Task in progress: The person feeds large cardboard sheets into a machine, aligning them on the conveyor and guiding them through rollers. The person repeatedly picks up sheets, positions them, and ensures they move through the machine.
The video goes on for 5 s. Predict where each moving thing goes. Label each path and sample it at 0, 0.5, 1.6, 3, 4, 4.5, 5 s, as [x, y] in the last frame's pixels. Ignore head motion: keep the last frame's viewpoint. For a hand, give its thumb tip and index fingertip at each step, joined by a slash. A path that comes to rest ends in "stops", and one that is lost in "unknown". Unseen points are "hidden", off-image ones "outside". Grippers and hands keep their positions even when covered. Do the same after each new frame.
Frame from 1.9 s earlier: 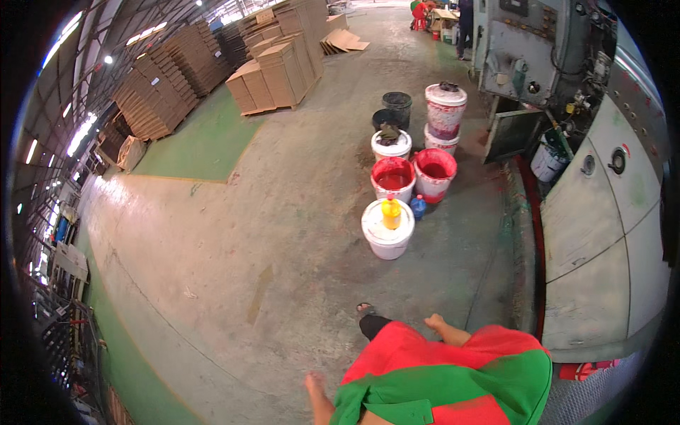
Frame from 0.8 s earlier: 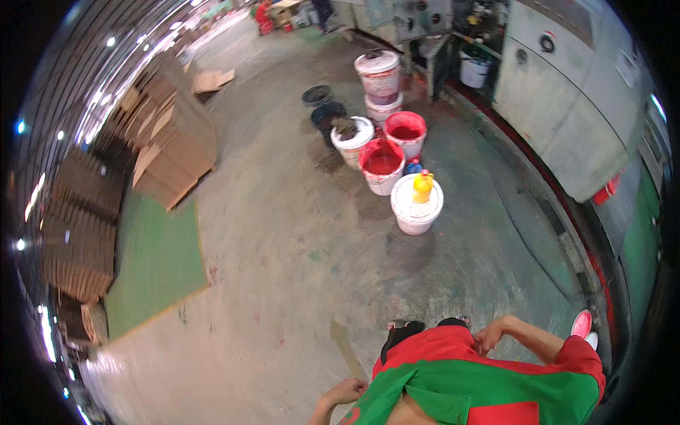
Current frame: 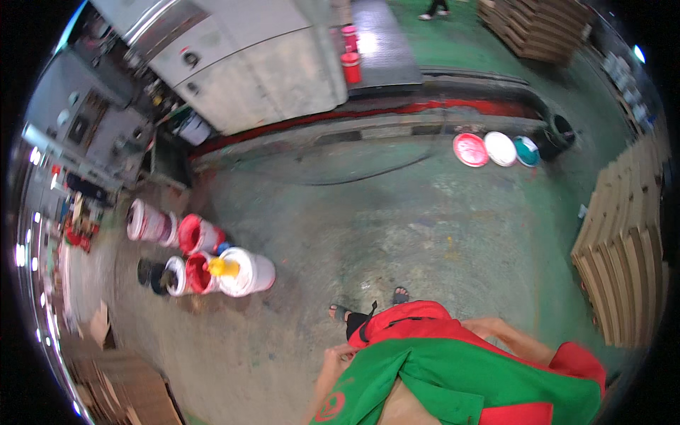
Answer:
left hand: [359, 355]/[359, 349] [426, 255]/[424, 254] [504, 89]/[503, 91] outside outside stops
right hand: [452, 349]/[445, 344] [480, 323]/[468, 313] [545, 118]/[544, 122] outside/[466, 2] outside outside outside

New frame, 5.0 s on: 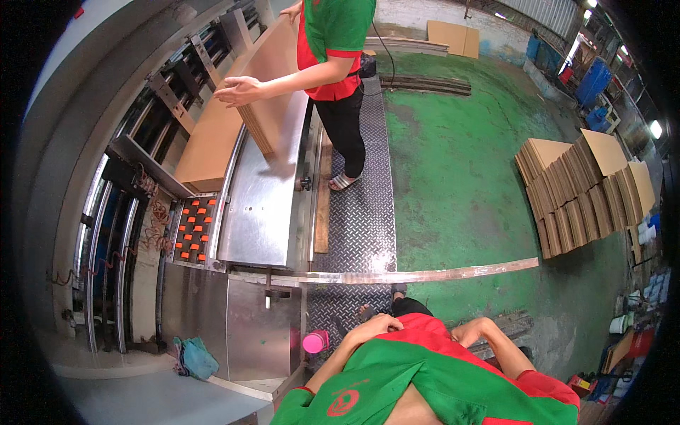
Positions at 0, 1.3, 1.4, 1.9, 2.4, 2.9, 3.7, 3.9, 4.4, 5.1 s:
left hand: [397, 339]/[402, 331] [354, 310]/[353, 308] [352, 323]/[355, 323] [354, 319]/[359, 319] [351, 299]/[354, 301] [369, 326]/[372, 319] [355, 305]/[354, 299] [355, 282]/[352, 268] [332, 297]/[329, 291] [317, 283]/[325, 277]
right hand: [454, 359]/[453, 359] [453, 342]/[463, 335] [454, 350]/[465, 341] [454, 387]/[466, 382] [455, 407]/[460, 408] [462, 362]/[462, 354] [405, 221]/[405, 223] [385, 240]/[382, 244] [333, 282]/[328, 282] [424, 213]/[420, 212]

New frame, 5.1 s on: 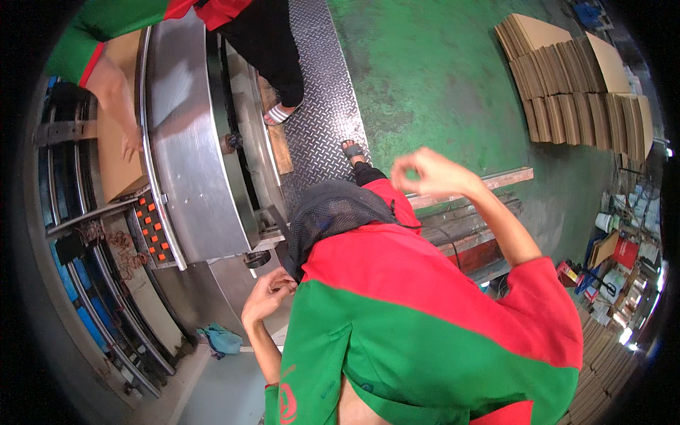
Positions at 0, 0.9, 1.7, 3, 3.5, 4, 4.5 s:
left hand: [289, 287]/[295, 275] [326, 189]/[337, 187] [319, 187]/[322, 184] [322, 151]/[324, 156] [344, 122]/[343, 124] [316, 138]/[329, 140] [255, 117]/[252, 119]
right hand: [399, 187]/[393, 179] [396, 190]/[394, 189] [329, 172]/[331, 191] [350, 126]/[351, 146] [374, 114]/[371, 134] [367, 150]/[363, 166] [322, 137]/[320, 150]

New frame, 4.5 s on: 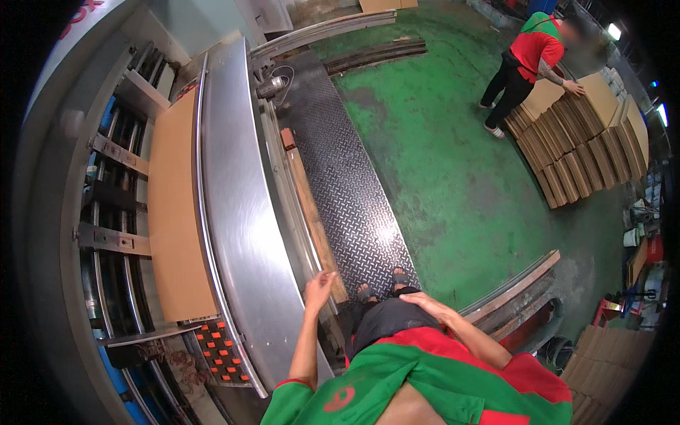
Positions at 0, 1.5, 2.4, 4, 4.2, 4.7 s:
left hand: [334, 275]/[328, 274] [306, 262]/[278, 257] [349, 286]/[340, 281] [347, 286]/[334, 282] [345, 288]/[327, 288] [345, 287]/[327, 284]
right hand: [404, 297]/[399, 304] [441, 282]/[438, 283] [459, 299]/[461, 303] stops

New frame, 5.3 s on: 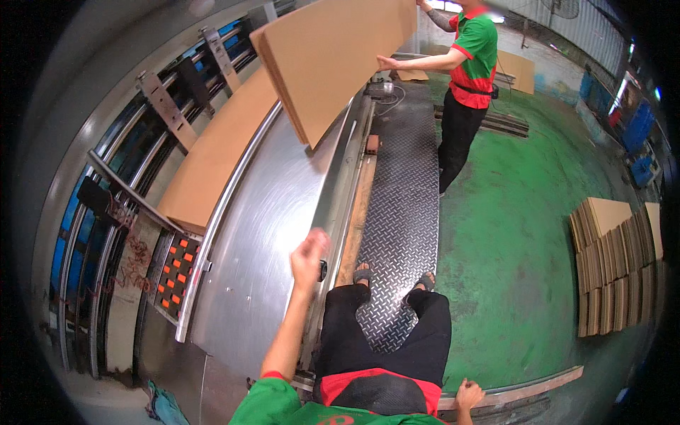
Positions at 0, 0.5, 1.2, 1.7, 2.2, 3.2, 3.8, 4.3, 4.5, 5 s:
bundle of large cardboard sheets: [335, 58] [285, 97] [279, 78] [251, 84] [251, 83] [274, 41] [272, 40] [267, 35] stops
left hand: [321, 243]/[321, 239] [213, 129]/[183, 136] [180, 177]/[175, 178] [214, 183]/[201, 196] [167, 181]/[183, 171] [181, 190]/[187, 193] [188, 212]/[185, 218] [159, 240]/[166, 254] [155, 230]/[165, 244] [157, 237]/[166, 254]
right hand: [466, 380]/[467, 386] [465, 383]/[467, 389] [473, 281]/[472, 288] [296, 41]/[296, 43] [230, 67]/[237, 67] [229, 67]/[243, 73] [227, 70]/[249, 74] [201, 96]/[225, 101] stops

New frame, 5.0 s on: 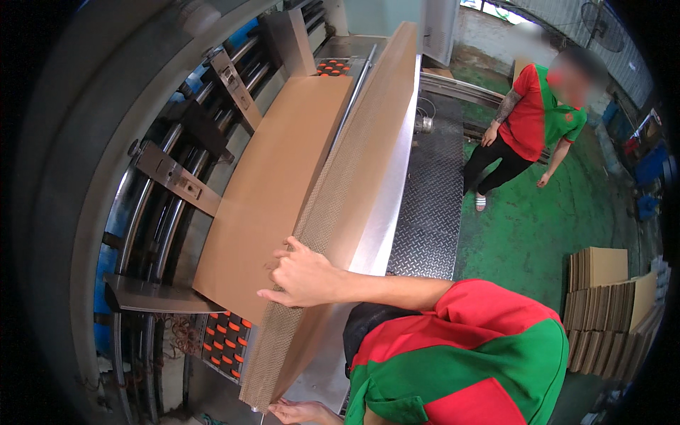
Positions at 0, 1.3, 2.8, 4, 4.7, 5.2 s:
bundle of large cardboard sheets: [342, 202] [300, 292] [366, 133] [386, 89] [382, 96] [381, 74]
left hand: [266, 407]/[261, 397] [243, 379]/[240, 356] [321, 275]/[280, 256] [373, 182]/[335, 167] [369, 173]/[333, 157] [383, 108]/[352, 98]
right hand: [266, 294]/[290, 279] [280, 259]/[278, 246] [372, 87]/[379, 76] [412, 29]/[408, 31] [411, 36]/[392, 50] [388, 40]/[377, 54]

